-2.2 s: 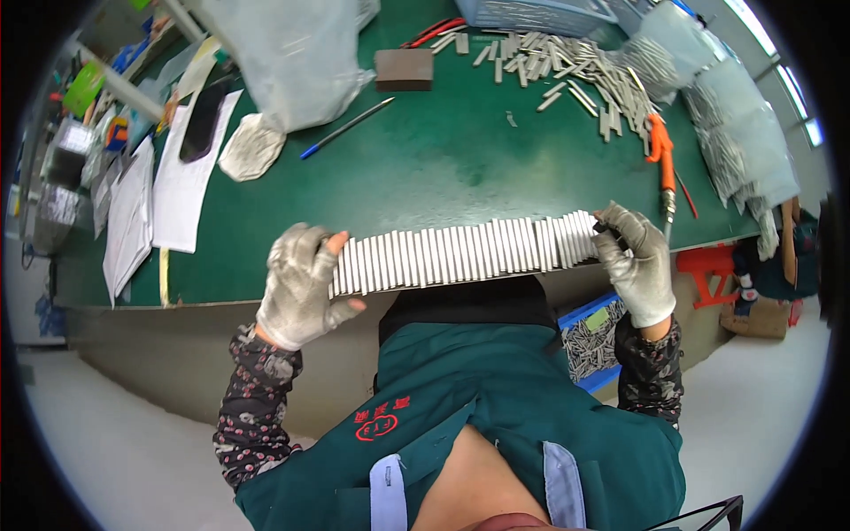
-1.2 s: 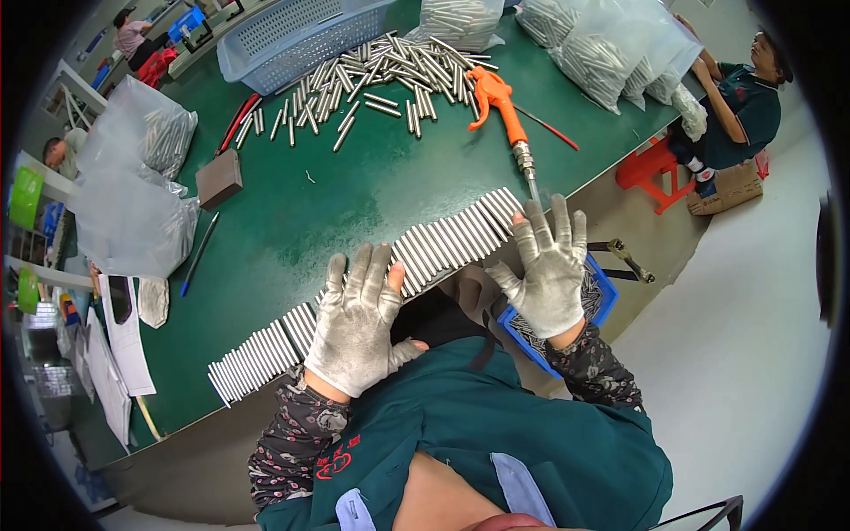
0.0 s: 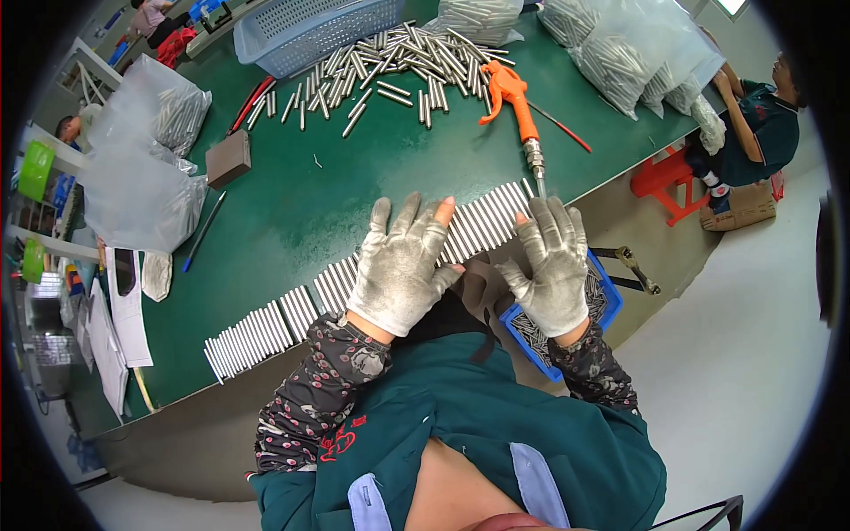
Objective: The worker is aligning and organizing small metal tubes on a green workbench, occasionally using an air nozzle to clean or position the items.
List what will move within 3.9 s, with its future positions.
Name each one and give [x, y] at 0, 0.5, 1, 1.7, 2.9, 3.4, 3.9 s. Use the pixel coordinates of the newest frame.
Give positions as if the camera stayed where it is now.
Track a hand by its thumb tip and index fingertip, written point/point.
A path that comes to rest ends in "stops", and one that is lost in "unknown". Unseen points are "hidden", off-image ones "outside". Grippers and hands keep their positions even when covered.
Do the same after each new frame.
orange air blow gun: [510, 93] [510, 93] [510, 93] [510, 93] [510, 93] [510, 93] [538, 70]
row of metal tubes: [382, 268] [381, 272] [373, 275] [359, 281] [328, 299] [387, 272] [389, 264]
left hand: [455, 277]/[445, 198] [405, 335]/[376, 258] [403, 334]/[375, 254] [385, 334]/[341, 258] [305, 377]/[237, 300] [278, 365]/[242, 312] [276, 363]/[232, 303]
right hand: [504, 267]/[521, 213] [455, 314]/[449, 260] [434, 326]/[422, 273] [424, 326]/[404, 279] [441, 276]/[443, 224] [542, 127]/[558, 113] [542, 119]/[547, 120]

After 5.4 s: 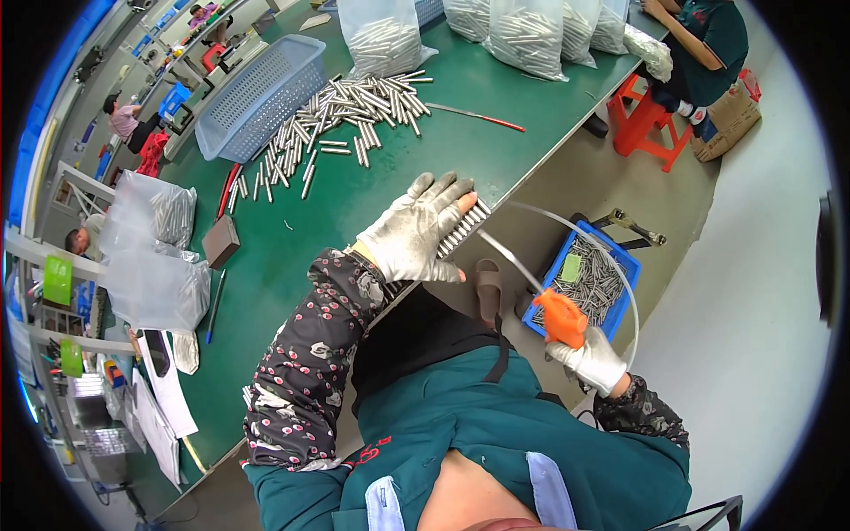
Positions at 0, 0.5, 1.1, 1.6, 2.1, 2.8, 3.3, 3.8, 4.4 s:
orange air blow gun: [560, 316] [549, 329] [551, 330] [527, 347] [512, 358] [489, 354] [464, 368] [463, 329] [427, 344]
row of metal tubes: [398, 281] [397, 285] [395, 287] [384, 296] [388, 292] [359, 306] [359, 303] [349, 313] [341, 322]
left hand: [462, 288]/[471, 193] [458, 283]/[472, 191] [458, 280]/[469, 188] [412, 336]/[415, 235] [416, 335]/[420, 232] [365, 384]/[351, 289] [371, 374]/[353, 283] [367, 374]/[343, 280] [338, 398]/[307, 321]
right hand: [549, 346]/[549, 341] [536, 361]/[537, 355] [538, 360]/[536, 348] [520, 380]/[519, 359] [514, 385]/[511, 362] [515, 370]/[511, 354] [508, 367]/[503, 351] [507, 353]/[503, 334] [474, 363]/[466, 341]

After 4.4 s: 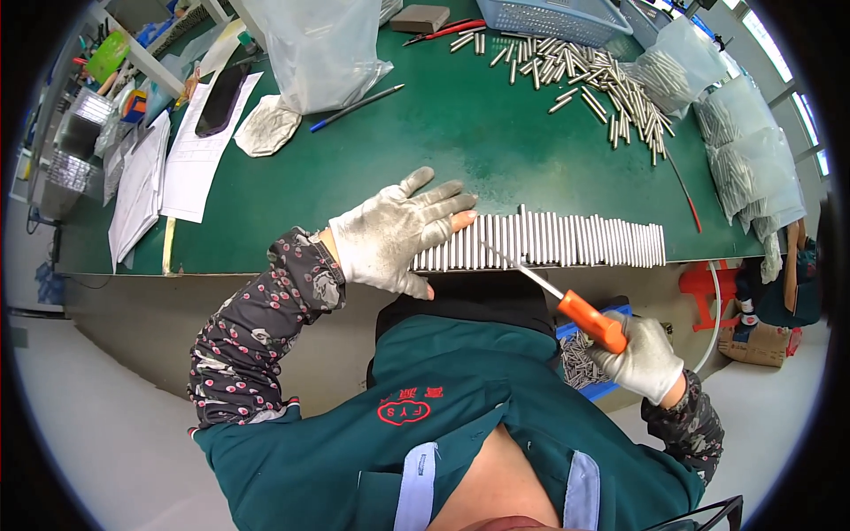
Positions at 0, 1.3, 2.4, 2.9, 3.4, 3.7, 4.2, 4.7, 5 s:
orange air blow gun: [591, 321] [533, 310] [490, 311] [556, 311] [622, 322] [629, 330] [652, 330] [663, 328] [662, 336]
row of metal tubes: [511, 240] [488, 238] [479, 239] [493, 242] [512, 243] [516, 240] [524, 239] [536, 236] [542, 240]
left hand: [432, 303]/[475, 211] [390, 293]/[408, 207] [361, 289]/[366, 210] [377, 310]/[385, 201] [465, 302]/[498, 193] [489, 289]/[536, 196] [505, 309]/[542, 226] [551, 286]/[598, 203] [548, 289]/[598, 210]
right hand: [590, 358]/[588, 336] [546, 353]/[547, 328] [515, 342]/[515, 320] [555, 351]/[557, 324] [606, 361]/[603, 338] [611, 366]/[609, 346] [626, 366]/[624, 348] [632, 363]/[631, 346] [636, 367]/[634, 351]

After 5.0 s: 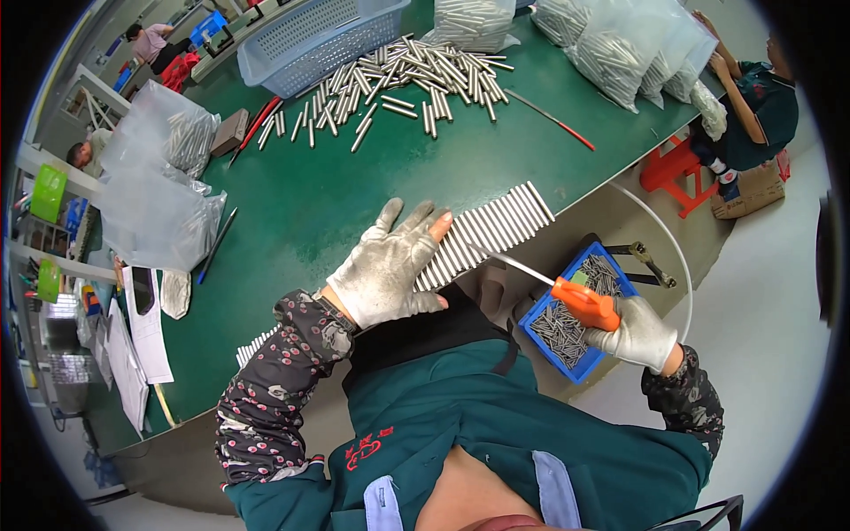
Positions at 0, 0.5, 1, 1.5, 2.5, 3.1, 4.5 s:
orange air blow gun: [584, 303] [616, 295] [635, 288] [604, 97] [557, 91] [548, 95] [548, 95]
row of metal tubes: [425, 263] [455, 254] [505, 230] [504, 232] [364, 299] [360, 301] [350, 301]
left hand: [440, 314]/[446, 212] [480, 294]/[489, 189] [511, 271]/[530, 188] [499, 285]/[520, 199] [259, 366]/[208, 327] [319, 388]/[272, 335] [281, 331]/[263, 341]
right hand: [586, 336]/[583, 315] [611, 330]/[612, 317] [622, 326]/[625, 313] [600, 114]/[602, 118] [554, 109]/[567, 80] [368, 388]/[330, 341] [381, 380]/[342, 347]

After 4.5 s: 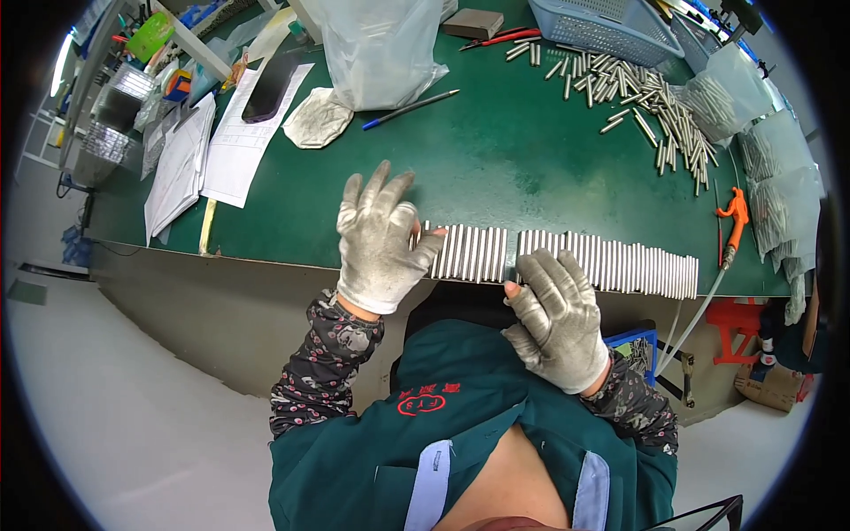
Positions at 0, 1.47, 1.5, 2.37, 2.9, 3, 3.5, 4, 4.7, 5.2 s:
row of metal tubes: [538, 254] [537, 257] [535, 257] [617, 267] [627, 267] stops
bundle of metal tubes: [452, 251] [431, 250] [430, 250] [437, 252] [441, 252] [445, 252] [449, 255] [455, 235] [455, 243] [450, 245]
left hand: [432, 233]/[409, 231] [363, 258]/[344, 226] [363, 258]/[344, 226] [333, 244]/[325, 236] [351, 243]/[343, 235] [359, 247]/[349, 234] [417, 242]/[387, 219] [470, 240]/[446, 214] [428, 243]/[426, 231] [414, 245]/[415, 238]
right hand: [510, 340]/[510, 290] [506, 331]/[510, 290] [506, 328]/[512, 287] [543, 304]/[555, 277] [522, 266]/[537, 219] [519, 262]/[532, 216] [476, 247]/[483, 217] [461, 241]/[465, 208] [435, 250]/[442, 208] [434, 252]/[441, 212]

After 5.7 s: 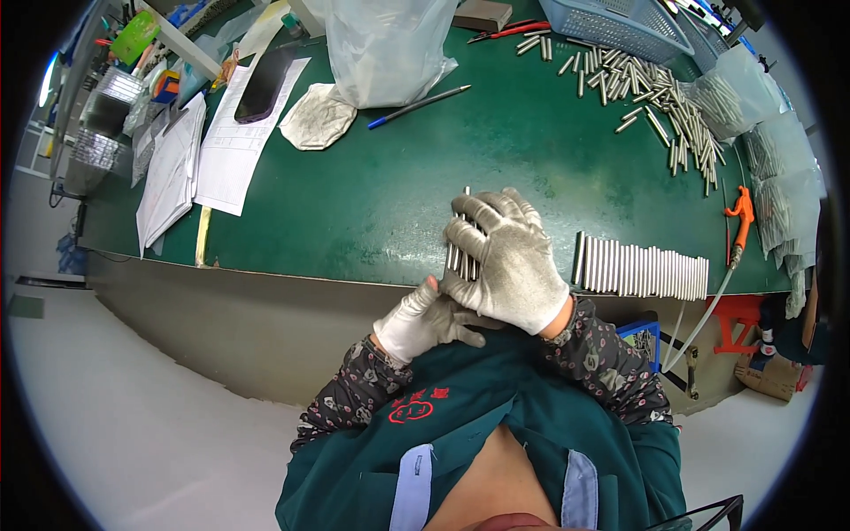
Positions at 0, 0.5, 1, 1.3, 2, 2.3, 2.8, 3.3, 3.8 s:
bundle of metal tubes: [465, 247] [466, 256] [471, 277] [474, 296] [475, 320] [477, 316] [482, 311] [478, 313] [468, 315]
few loose metal tubes: hidden hidden hidden hidden [540, 263] [540, 263] [540, 263] [516, 272] [502, 304]
left hand: [424, 276]/[485, 273] [445, 260]/[498, 263] [451, 265]/[496, 261] [455, 278]/[503, 263] [490, 336]/[499, 301] [493, 335]/[495, 299] [496, 315]/[505, 308] [496, 325]/[502, 312] [476, 321]/[492, 301]
right hand: [451, 274]/[455, 229] [442, 293]/[453, 239] [451, 291]/[444, 252] [459, 310]/[450, 266] [462, 352]/[448, 261] [446, 349]/[437, 272] [512, 274]/[474, 229] [538, 262]/[534, 249] [525, 294]/[523, 277]

